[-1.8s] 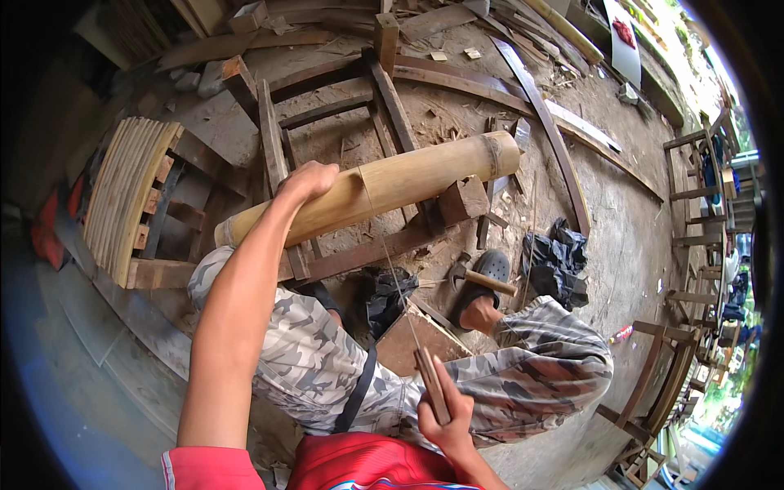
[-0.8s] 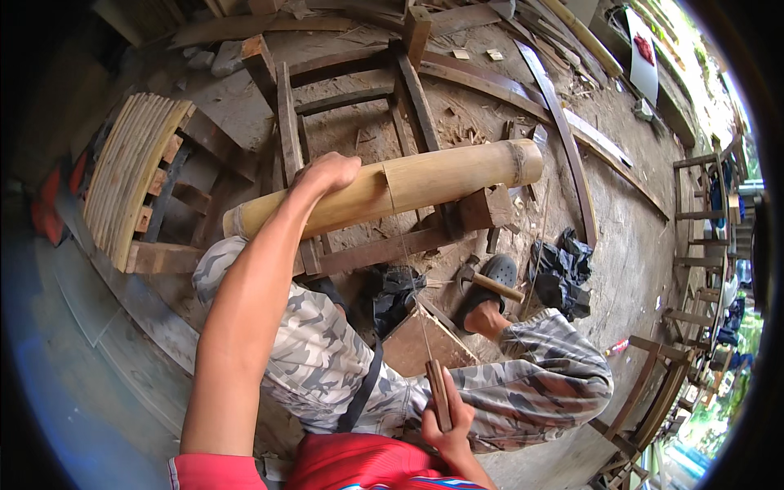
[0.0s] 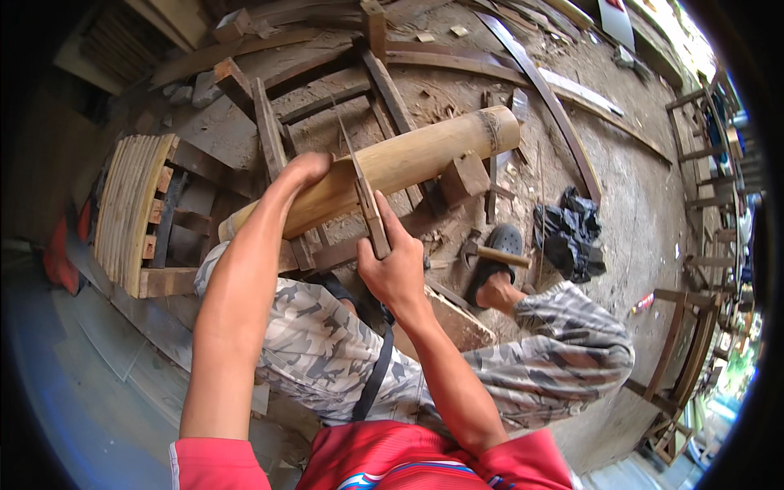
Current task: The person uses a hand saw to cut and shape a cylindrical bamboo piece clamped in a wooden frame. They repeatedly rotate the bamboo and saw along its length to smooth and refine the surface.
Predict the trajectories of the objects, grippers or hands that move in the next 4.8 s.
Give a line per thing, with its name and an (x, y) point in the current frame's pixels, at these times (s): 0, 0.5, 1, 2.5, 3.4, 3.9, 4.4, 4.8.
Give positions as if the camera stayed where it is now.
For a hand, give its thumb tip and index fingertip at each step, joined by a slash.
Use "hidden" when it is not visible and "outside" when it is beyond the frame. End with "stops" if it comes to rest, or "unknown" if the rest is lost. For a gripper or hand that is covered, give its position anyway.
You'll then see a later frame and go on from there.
thick bamboo piece: (371, 170) (362, 165) (353, 182) (364, 178) stops
hand saw with wooden handle: (360, 175) (372, 193) (390, 233) (393, 271) (396, 267) (392, 239) (400, 266) (553, 208)
left hand: (331, 159)/(325, 171) (325, 161)/(327, 172) (346, 150)/(337, 172) (341, 160)/(330, 175) (335, 161)/(330, 175) (352, 171)/(343, 183) (346, 160)/(339, 173) (337, 153)/(319, 137)
right hand: (372, 239)/(385, 192) (388, 257)/(397, 206) (408, 302)/(418, 253) (406, 339)/(416, 287) (418, 353)/(425, 304) (406, 315)/(415, 269) (415, 353)/(429, 304) (518, 272)/(543, 246)

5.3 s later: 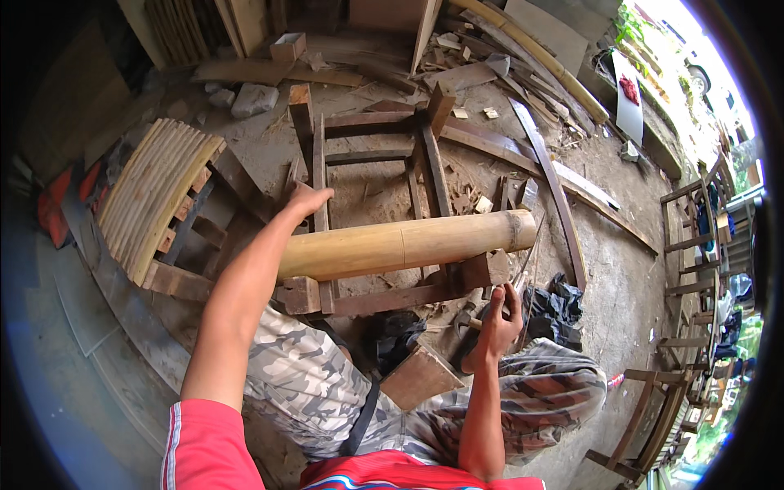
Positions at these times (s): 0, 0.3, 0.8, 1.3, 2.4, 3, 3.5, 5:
hand saw with wooden handle: (521, 276) (517, 268) (516, 266) (533, 283) (411, 306) (407, 317) (406, 322) (424, 342)
left hand: (330, 191)/(295, 177) (337, 194)/(324, 199) (334, 189)/(297, 186) (365, 261)/(351, 222) (385, 278)/(362, 223) (381, 275)/(361, 220) (382, 276)/(361, 223) (386, 277)/(365, 228)
right hand: (495, 289)/(507, 283) (506, 279)/(504, 282) (500, 273)/(504, 269) (517, 325)/(543, 304) (424, 374)/(436, 342) (424, 384)/(430, 362) (424, 389)/(432, 368) (436, 408)/(445, 385)

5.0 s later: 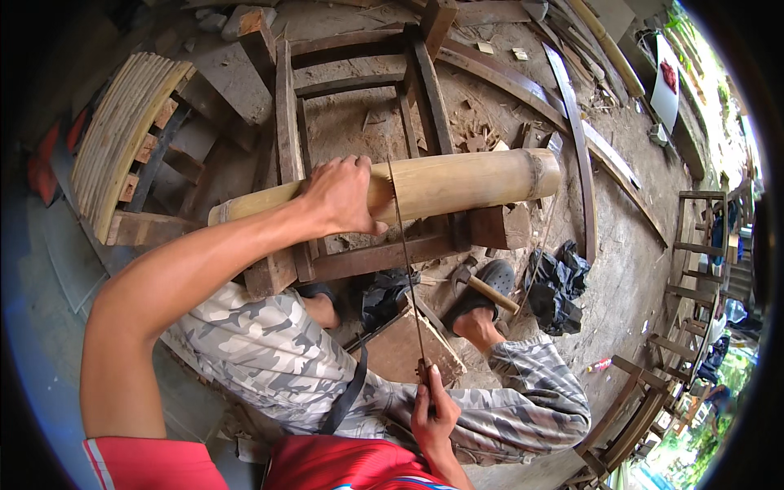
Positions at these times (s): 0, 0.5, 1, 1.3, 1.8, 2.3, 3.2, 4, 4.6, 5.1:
hand saw with wooden handle: (414, 306) (412, 305) (404, 301) (393, 236) (400, 243) (395, 217) (403, 267) (415, 317) (419, 300) (418, 291)
left hand: (375, 224)/(353, 162) (373, 221)/(353, 162) (367, 216)/(353, 155) (365, 225)/(343, 160) (358, 222)/(345, 163) (358, 217)/(347, 165) (366, 215)/(348, 156) (374, 221)/(350, 168) (377, 220)/(354, 167) (378, 215)/(354, 164)
right hand: (420, 384)/(432, 361) (419, 380)/(428, 357) (415, 393)/(429, 368) (391, 301)/(406, 269) (394, 310)/(415, 277) (386, 292)/(408, 255) (398, 330)/(417, 297) (421, 385)/(434, 358) (421, 361)/(436, 330) (421, 362)/(434, 332)

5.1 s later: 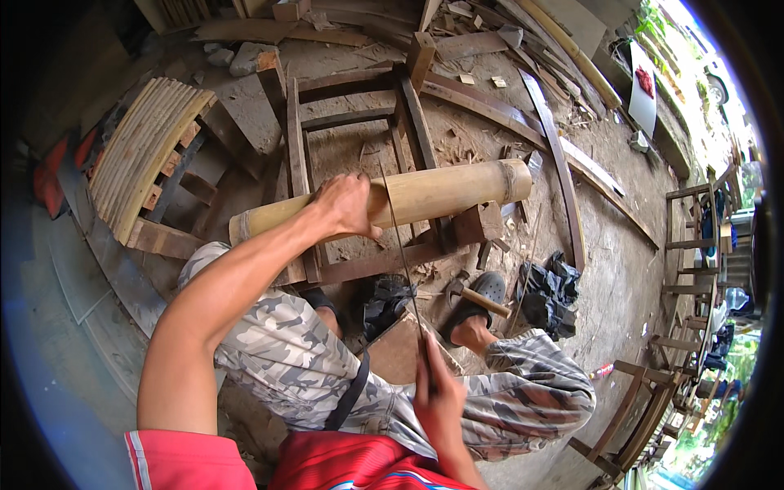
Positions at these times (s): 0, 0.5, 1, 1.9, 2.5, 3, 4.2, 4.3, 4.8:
hand saw with wooden handle: (410, 288) (412, 307) (413, 307) (410, 299) (411, 305) (415, 309) (397, 235) (393, 232) (394, 222)
left hand: (373, 230)/(351, 186) (376, 225)/(348, 192) (373, 229)/(349, 192) (371, 234)/(347, 192) (372, 231)/(349, 186) (372, 228)/(349, 185) (368, 235)/(345, 192) (367, 233)/(342, 191) (373, 231)/(342, 203)
right hand: (417, 353)/(428, 323) (418, 369)/(429, 343) (420, 365)/(431, 336) (416, 360)/(423, 333) (421, 365)/(432, 335) (423, 370)/(434, 341) (403, 301)/(414, 267) (396, 288)/(408, 255) (398, 272)/(410, 238)

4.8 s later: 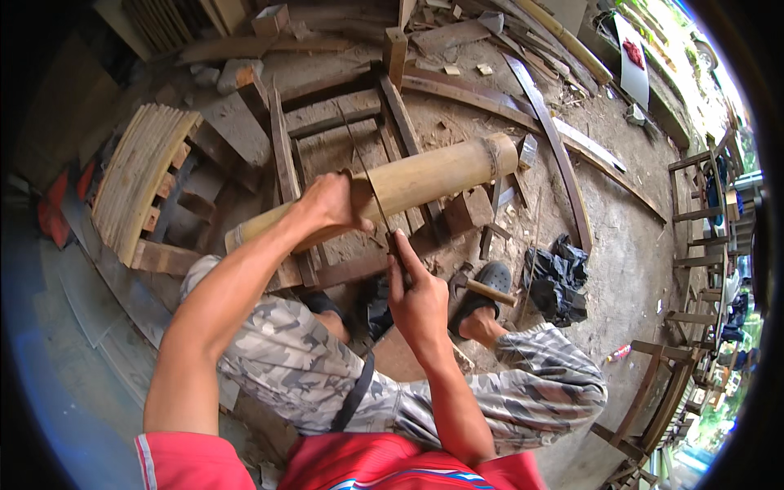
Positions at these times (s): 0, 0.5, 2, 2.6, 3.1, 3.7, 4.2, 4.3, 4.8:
thick bamboo piece: (374, 192) (373, 194) (375, 196) (370, 169) (371, 168) (365, 160) (365, 160) (363, 160) (367, 166)
hand saw with wooden handle: (383, 218) (384, 219) (439, 301) (418, 293) (405, 266) (406, 253) (395, 235) (395, 238) (457, 284)
left hand: (368, 230)/(335, 205) (370, 228)/(343, 190) (335, 222)/(347, 173) (338, 197)/(336, 155) (327, 178)/(332, 162) (315, 173)/(322, 160) (314, 168)/(315, 171) (316, 163)/(315, 168) (338, 190)/(337, 161)
right hand: (392, 269)/(401, 233) (394, 264)/(403, 232) (436, 391)/(469, 350) (425, 387)/(449, 345) (416, 347)/(434, 298) (413, 337)/(435, 289) (403, 311)/(420, 265) (405, 312)/(422, 267) (458, 374)/(484, 338)

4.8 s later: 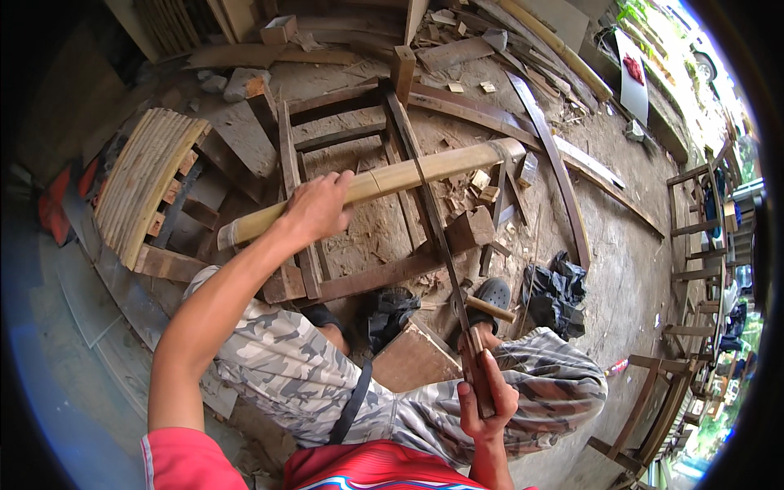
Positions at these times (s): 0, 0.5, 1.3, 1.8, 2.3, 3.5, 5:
thick bamboo piece: (372, 184) (382, 211) (380, 217) (383, 216) (383, 218) (380, 218) (380, 233)
hand saw with wooden handle: (458, 300) (431, 310) (420, 309) (404, 266) (398, 241) (379, 200) (388, 240)
left hand: (344, 206)/(344, 177) (359, 258)/(349, 189) (368, 204)/(341, 213) (364, 195)/(336, 212) (356, 201)/(335, 211) (355, 207)/(340, 220) (377, 268)/(356, 213)
right hand: (457, 386)/(483, 352) (439, 387)/(459, 355) (427, 384)/(447, 349) (403, 332)/(421, 288) (392, 306)/(415, 255) (388, 252)/(400, 218) (393, 302)/(407, 260)

